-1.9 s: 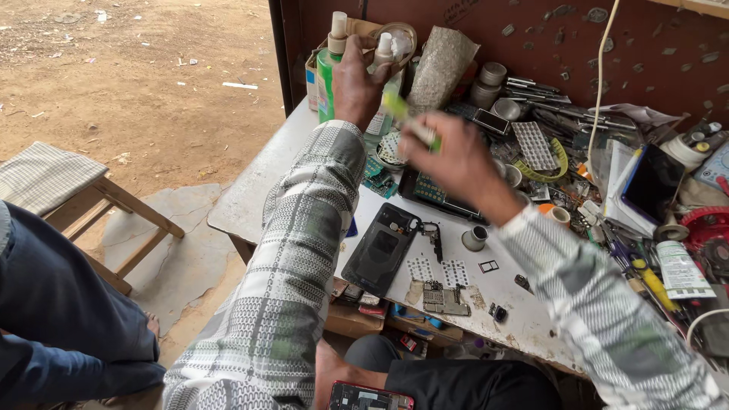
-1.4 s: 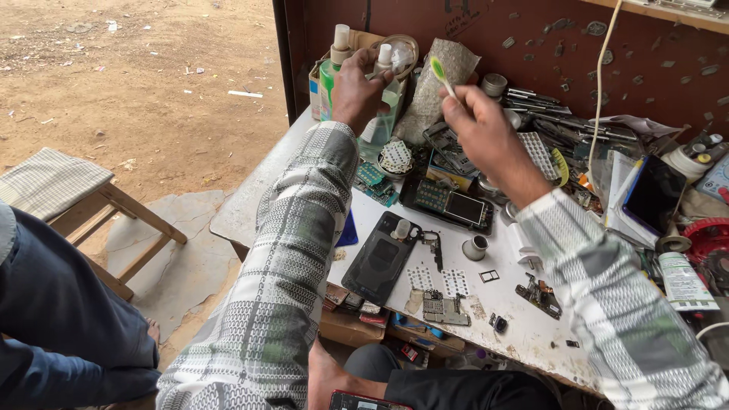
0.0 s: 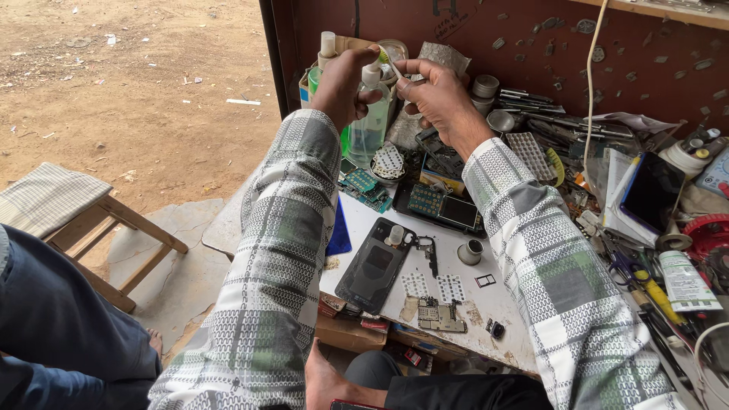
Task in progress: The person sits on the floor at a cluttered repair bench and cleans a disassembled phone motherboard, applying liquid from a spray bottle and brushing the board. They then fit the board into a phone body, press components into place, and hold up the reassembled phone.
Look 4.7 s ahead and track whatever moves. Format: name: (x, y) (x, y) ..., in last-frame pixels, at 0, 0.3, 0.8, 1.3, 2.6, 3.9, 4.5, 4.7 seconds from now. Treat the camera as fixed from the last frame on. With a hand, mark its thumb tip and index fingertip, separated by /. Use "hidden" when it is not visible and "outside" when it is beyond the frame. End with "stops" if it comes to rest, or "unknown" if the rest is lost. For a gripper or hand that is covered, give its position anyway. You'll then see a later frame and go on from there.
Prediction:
green and white toothbrush: (408, 89) (406, 83) (408, 94) (406, 97) (406, 82) (403, 77) stops
left hand: (376, 45)/(378, 55) (379, 35)/(383, 45) (379, 37)/(386, 48) (376, 33)/(382, 40) (388, 26)/(397, 35) unknown
right hand: (397, 82)/(394, 69) (397, 79)/(392, 67) (397, 83)/(392, 72) (394, 84)/(390, 74) (398, 74)/(392, 64) (391, 78)/(386, 74) (364, 77)/(364, 77) (360, 79)/(359, 76)

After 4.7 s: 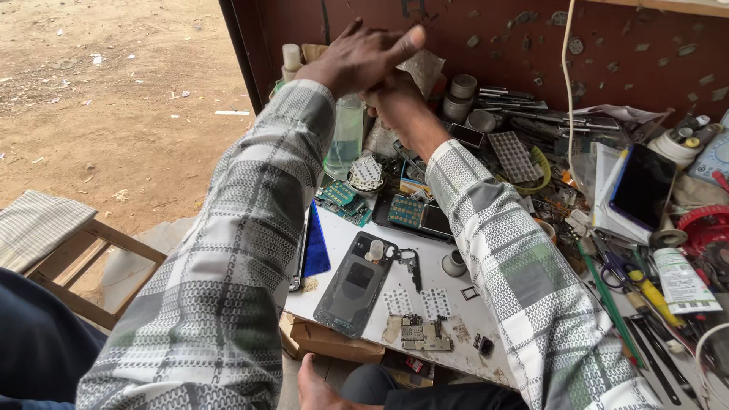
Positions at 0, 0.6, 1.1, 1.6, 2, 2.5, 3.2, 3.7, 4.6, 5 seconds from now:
green and white toothbrush: (394, 84) (391, 84) (377, 72) (369, 68) (377, 73) (452, 131) outside outside outside outside
phone motherboard: (424, 335) (424, 335) (424, 335) (424, 335) (424, 335) (424, 335) (424, 335) (424, 335) (417, 363) (410, 404)
left hand: (442, 28)/(429, 12) (368, 23)/(362, 46) (361, 17)/(351, 33) (346, 9)/(338, 31) (354, 13)/(341, 35) (284, 28)/(337, 37) outside/(325, 286) outside/(317, 380) outside/(396, 388) outside
right hand: (358, 89)/(356, 87) (375, 76)/(366, 58) (360, 63)/(351, 48) (352, 59)/(344, 42) (358, 59)/(350, 43) (438, 105)/(419, 78) outside outside outside outside

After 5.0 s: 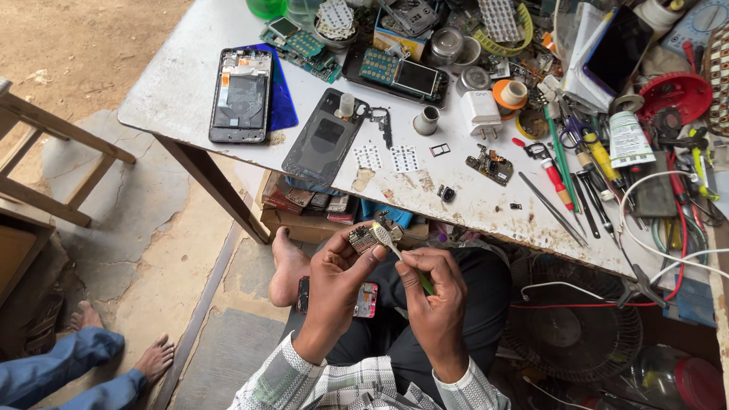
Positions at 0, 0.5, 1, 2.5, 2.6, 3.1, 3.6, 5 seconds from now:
green and white toothbrush: (410, 266) (408, 273) (408, 274) (409, 261) (407, 262) (409, 260) (414, 266) (539, 212)
clear spray bottle: (305, 8) (305, 8) (305, 8) (305, 8) (305, 8) (305, 8) (305, 8) outside
phone motherboard: (371, 235) (368, 251) (367, 250) (362, 250) (368, 259) (364, 250) (367, 251) (229, 250)
left hand: (377, 250)/(367, 220) (373, 260)/(372, 244) (374, 264)/(374, 249) (368, 263)/(369, 255) (367, 266)/(369, 259) (363, 265)/(366, 253) (365, 264)/(370, 249) (216, 260)/(214, 250)
right hand: (402, 266)/(406, 259) (405, 278)/(408, 273) (404, 278)/(408, 274) (412, 268)/(414, 264) (415, 268)/(417, 264) (419, 262)/(422, 258) (422, 265)/(423, 262) outside

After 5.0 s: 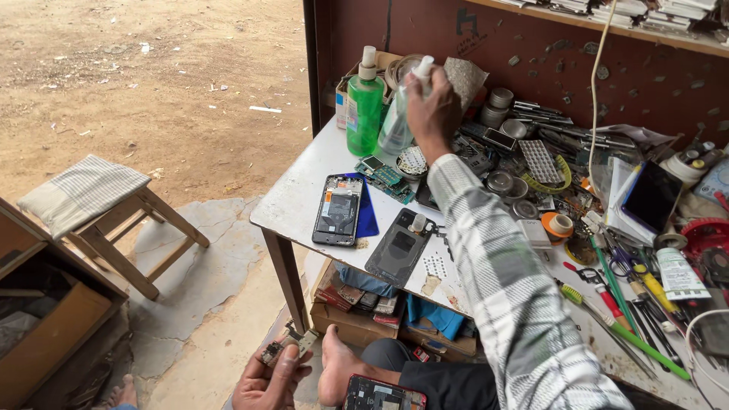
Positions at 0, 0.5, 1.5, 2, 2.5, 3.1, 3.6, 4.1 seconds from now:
clear spray bottle: (402, 110) (384, 264) (280, 333) (277, 340) (279, 337) (281, 348) (284, 182) (286, 158)
phone motherboard: (288, 344) (216, 317) (216, 300) (210, 307) (212, 311) (212, 307) (220, 321) (239, 301)
left hand: (288, 353)/(285, 342) (222, 323)/(217, 314) (224, 298)/(223, 291) (219, 305)/(216, 299) (223, 306)/(219, 300) (219, 309)/(215, 300) (226, 324)/(227, 316) (237, 303)/(241, 297)
right hand: (408, 72)/(419, 75) (432, 168)/(414, 134) (247, 300)/(247, 274) (235, 306)/(234, 281) (239, 305)/(239, 280) (246, 311)/(250, 269) (272, 117)/(286, 73) (274, 98)/(290, 62)

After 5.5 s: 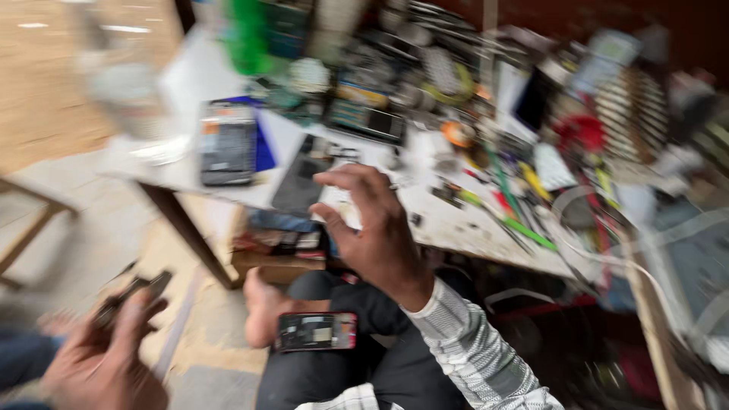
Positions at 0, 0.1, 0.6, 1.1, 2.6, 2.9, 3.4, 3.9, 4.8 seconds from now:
green and white toothbrush: (506, 221) (506, 221) (511, 213) (368, 291) (298, 282) (307, 278) (322, 275) (386, 249) (482, 212)
phone motherboard: (132, 296) (139, 303) (281, 292) (303, 275) (260, 283) (270, 286) (281, 278) (316, 255) (406, 221)
left hand: (139, 301)/(131, 288) (148, 300)/(143, 290) (282, 295)/(282, 287) (311, 285)/(311, 279) (266, 289)/(259, 273) (271, 290)/(266, 273) (285, 280)/(282, 269) (318, 262)/(325, 256) (405, 222)/(403, 232)
right hand: (326, 213)/(334, 182) (414, 197)/(426, 175) (504, 219)/(515, 211) (359, 293)/(361, 280) (304, 286)/(304, 281) (309, 282)/(308, 277) (319, 280)/(320, 277) (386, 257)/(385, 244) (459, 220)/(453, 214)

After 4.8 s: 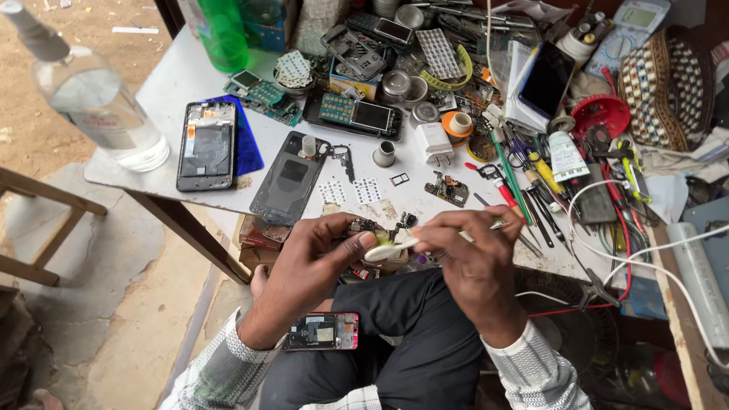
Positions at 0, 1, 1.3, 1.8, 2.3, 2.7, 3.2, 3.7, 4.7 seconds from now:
green and white toothbrush: (439, 237) (457, 220) (408, 248) (414, 249) (406, 249) (399, 246) (399, 249) (398, 250) (459, 266)
phone motherboard: (374, 236) (363, 229) (367, 233) (372, 238) (362, 240) (359, 238) (355, 242) (355, 244) (356, 226)
left hand: (371, 239)/(372, 247) (357, 232)/(368, 233) (368, 240)/(371, 222) (367, 241)/(367, 221) (360, 242)/(358, 221) (354, 239)/(352, 220) (351, 243)/(349, 224) (349, 247)/(347, 227) (345, 230)/(355, 230)
right hand: (436, 232)/(427, 227) (443, 220)/(446, 214) (401, 251)/(409, 248) (406, 248)/(411, 246) (396, 247)/(407, 249) (393, 248)/(402, 251) (390, 247)/(406, 258) (390, 247)/(406, 258) (462, 267)/(462, 255)

